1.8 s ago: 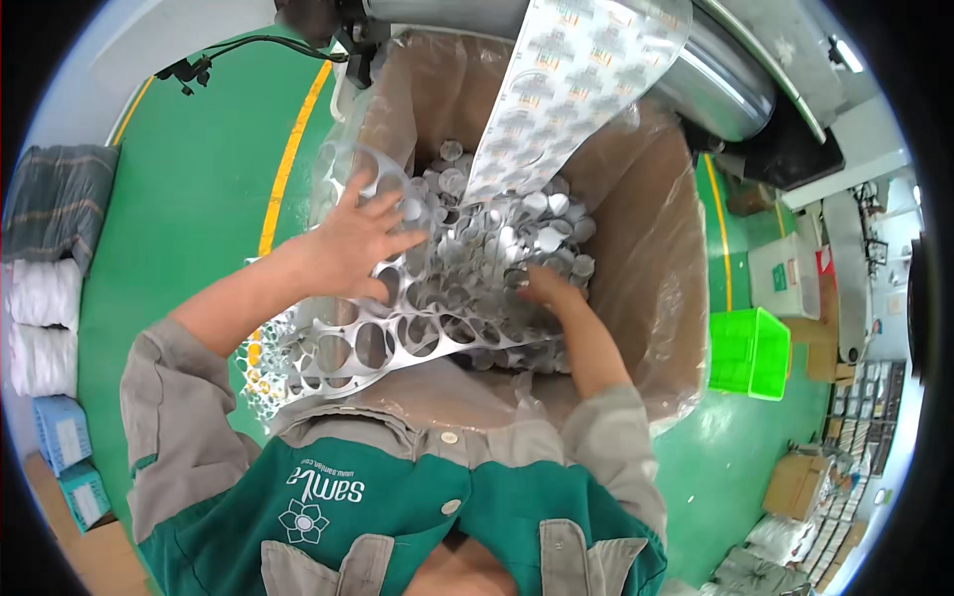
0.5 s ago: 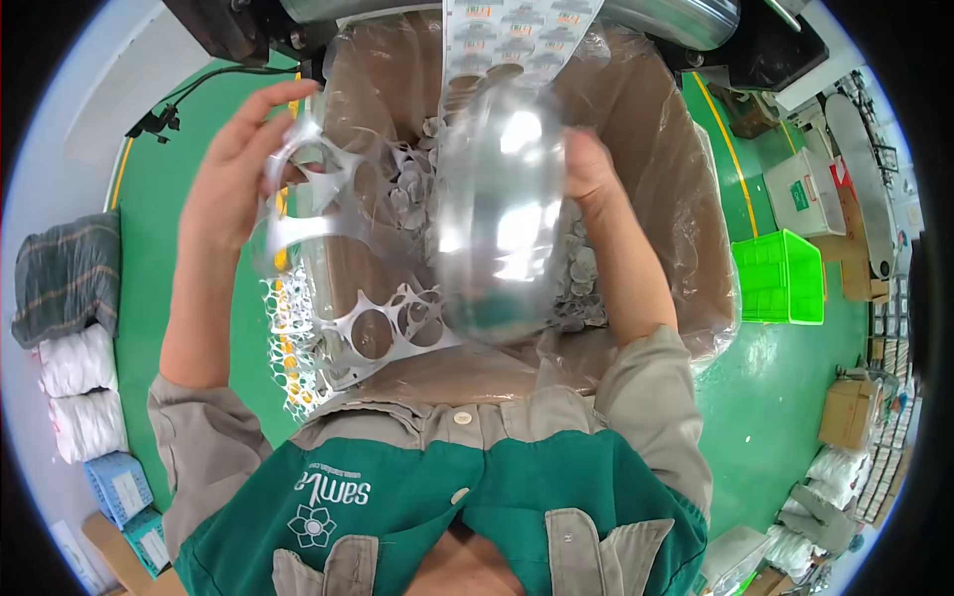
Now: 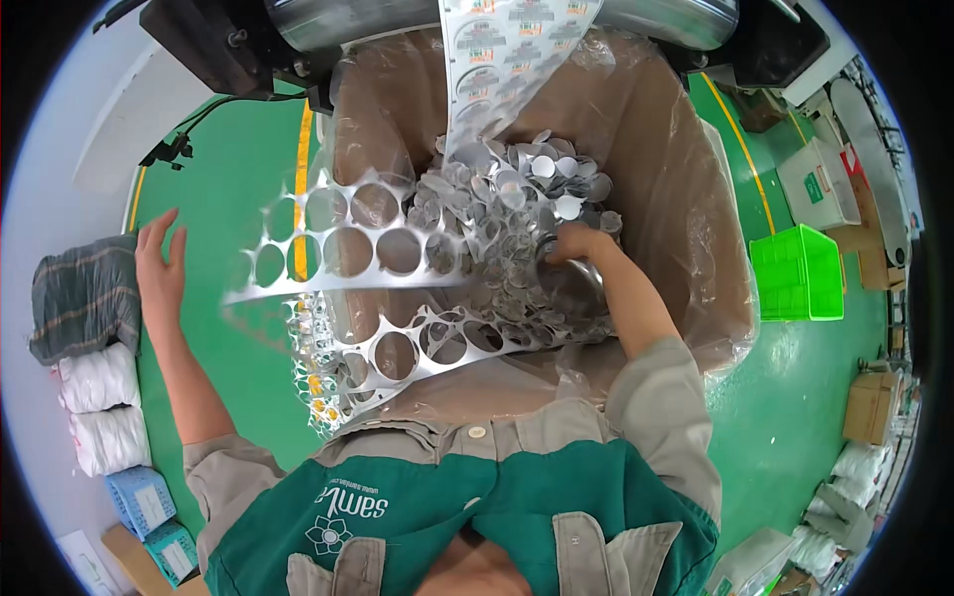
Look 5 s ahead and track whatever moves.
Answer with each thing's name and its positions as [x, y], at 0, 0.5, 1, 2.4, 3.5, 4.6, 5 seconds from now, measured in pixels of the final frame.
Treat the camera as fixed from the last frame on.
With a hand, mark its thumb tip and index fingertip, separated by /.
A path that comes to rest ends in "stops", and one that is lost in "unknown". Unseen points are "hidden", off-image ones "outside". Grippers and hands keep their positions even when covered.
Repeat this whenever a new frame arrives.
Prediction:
stainless steel bowl: [566, 276] [498, 190] [573, 273] [566, 97] [572, 285] [546, 211] [532, 259]
long perforated foil web: [343, 238] [377, 234] [396, 251] [387, 230] [332, 242] [409, 246] [220, 264]
left hand: [182, 231]/[173, 210] [390, 260]/[388, 213] [388, 257]/[399, 229] [394, 275]/[395, 235] [209, 214]/[220, 189] [398, 213]/[410, 205] [67, 230]/[68, 193]
right hand: [553, 262]/[566, 246] [562, 146]/[535, 130] [552, 261]/[562, 245] [639, 107]/[582, 85] [557, 265]/[564, 250] [539, 197]/[545, 168] [533, 222]/[549, 215]

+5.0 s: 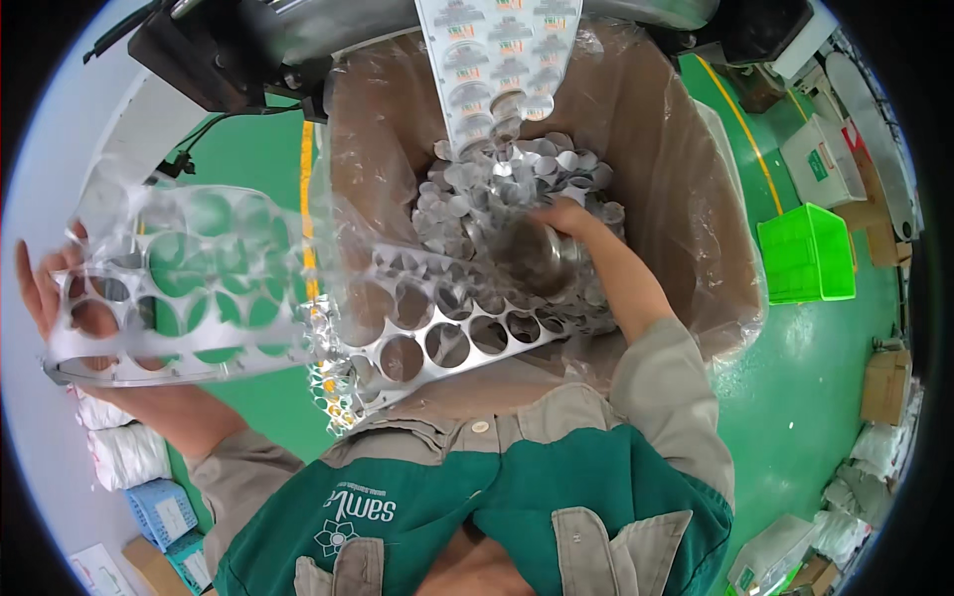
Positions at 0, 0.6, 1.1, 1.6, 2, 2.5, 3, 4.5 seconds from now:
stainless steel bowl: [534, 253] [558, 92] [548, 214] [565, 255] [520, 210] [570, 270] [461, 201] [487, 163]
long perforated foil web: [224, 283] [408, 260] [436, 264] [286, 279] [365, 230] [384, 226] [327, 247] [346, 231]
left hand: [75, 264]/[73, 230] [400, 299]/[398, 253] [386, 257]/[401, 235] [93, 300]/[72, 254] [330, 251]/[332, 203] [396, 282]/[399, 248] [279, 208]/[293, 170] [365, 233]/[376, 211]
right hand: [531, 216]/[547, 207] [616, 93]/[579, 77] [529, 204]/[533, 179] [554, 230]/[563, 216] [531, 189]/[526, 171] [550, 254]/[562, 242] [550, 133]/[502, 129] [556, 120]/[534, 104]

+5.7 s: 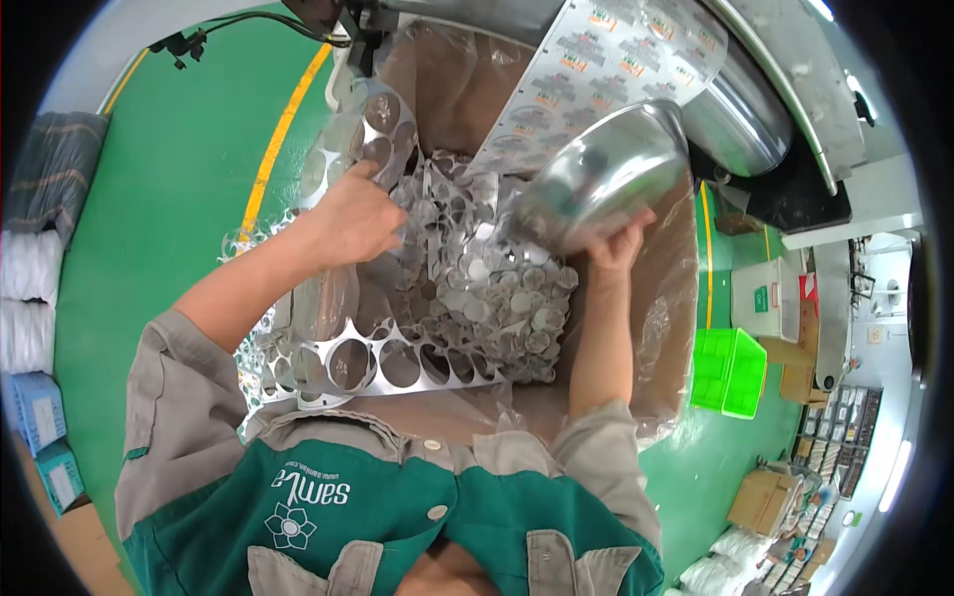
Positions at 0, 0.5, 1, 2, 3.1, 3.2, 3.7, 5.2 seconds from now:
stainless steel bowl: [599, 179] [542, 283] [485, 297] [525, 283] [522, 327] [524, 325] [459, 226] [535, 181]
long perforated foil web: [380, 164] [397, 186] [397, 186] [397, 186] [371, 202] [371, 209] [322, 256] [362, 248]
perforated foil scrap strip: [373, 364] [412, 372] [312, 319] [190, 242] hidden hidden hidden hidden
left hand: [391, 240]/[379, 229] [403, 379]/[425, 353] unknown
right hand: [627, 205]/[595, 182] [528, 266]/[540, 249] [507, 267]/[521, 257] [518, 265]/[523, 245] [514, 310]/[519, 288] [511, 318]/[511, 292] [514, 215]/[510, 206] [629, 183]/[599, 166]

